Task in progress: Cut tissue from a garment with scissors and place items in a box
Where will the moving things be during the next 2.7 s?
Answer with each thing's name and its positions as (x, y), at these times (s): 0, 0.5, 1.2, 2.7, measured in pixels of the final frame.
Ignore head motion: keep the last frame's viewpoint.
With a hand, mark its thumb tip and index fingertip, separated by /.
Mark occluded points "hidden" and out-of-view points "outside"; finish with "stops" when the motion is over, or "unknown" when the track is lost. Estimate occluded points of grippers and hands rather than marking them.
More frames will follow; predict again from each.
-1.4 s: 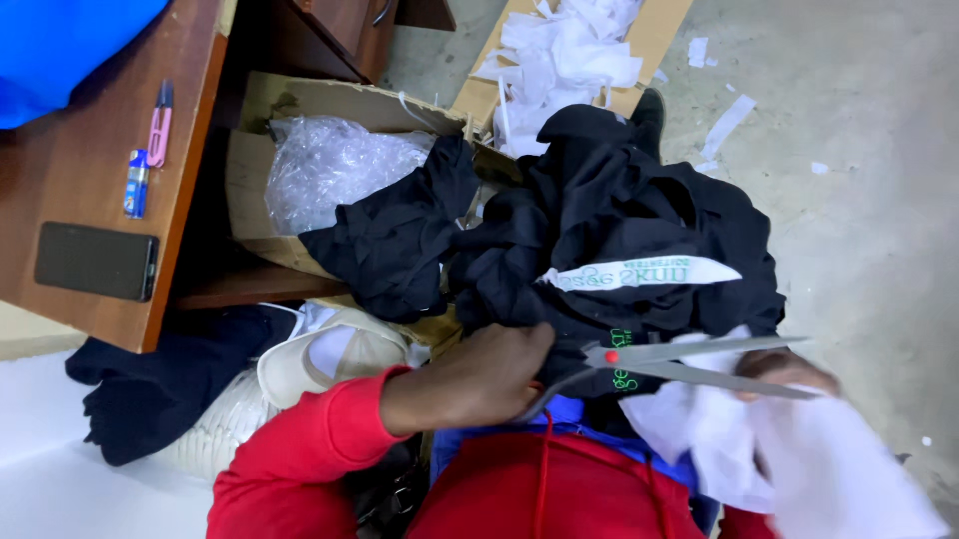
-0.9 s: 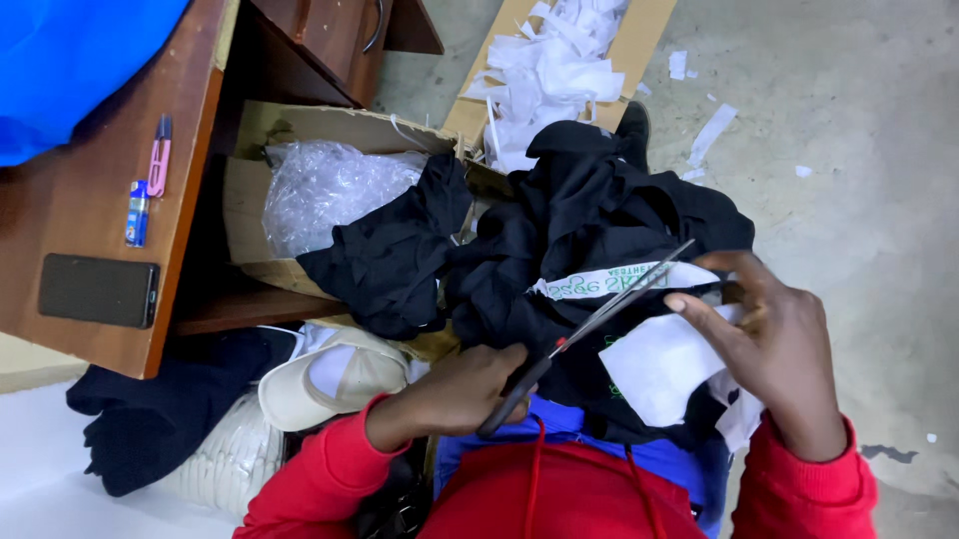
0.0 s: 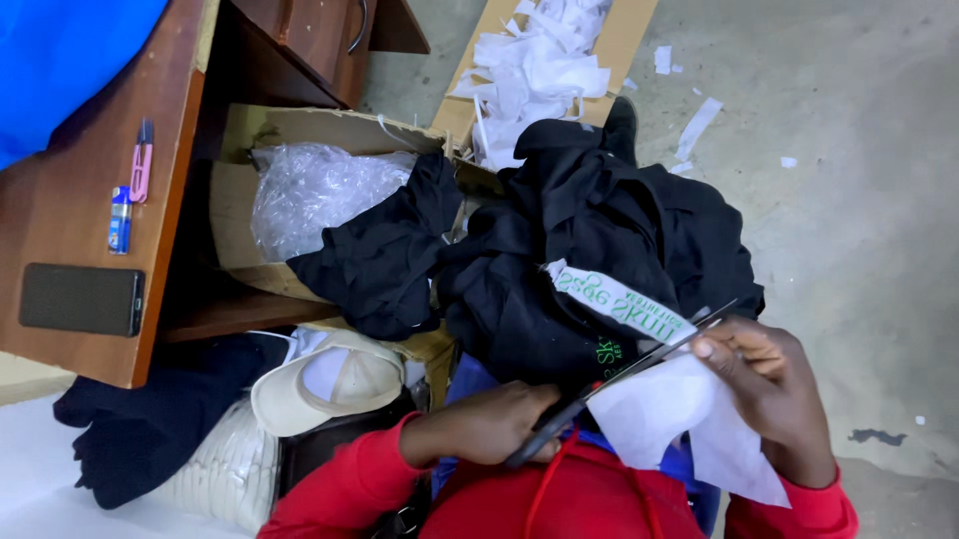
large black-handled scissors: (611, 380) (645, 366) (617, 196) (394, 207)
white tissue pieces: (682, 419) (662, 431) (675, 399) (548, 77)
black garment with white-backed green embroidery: (614, 269) (609, 276) (604, 233) (361, 223)
left hand: (559, 445)/(550, 427) (593, 445)/(568, 423) (615, 266)/(582, 231) (408, 250)/(393, 252)
right hand: (694, 344)/(682, 344) (668, 362)/(654, 365) (661, 327)/(662, 341) (546, 92)/(554, 92)

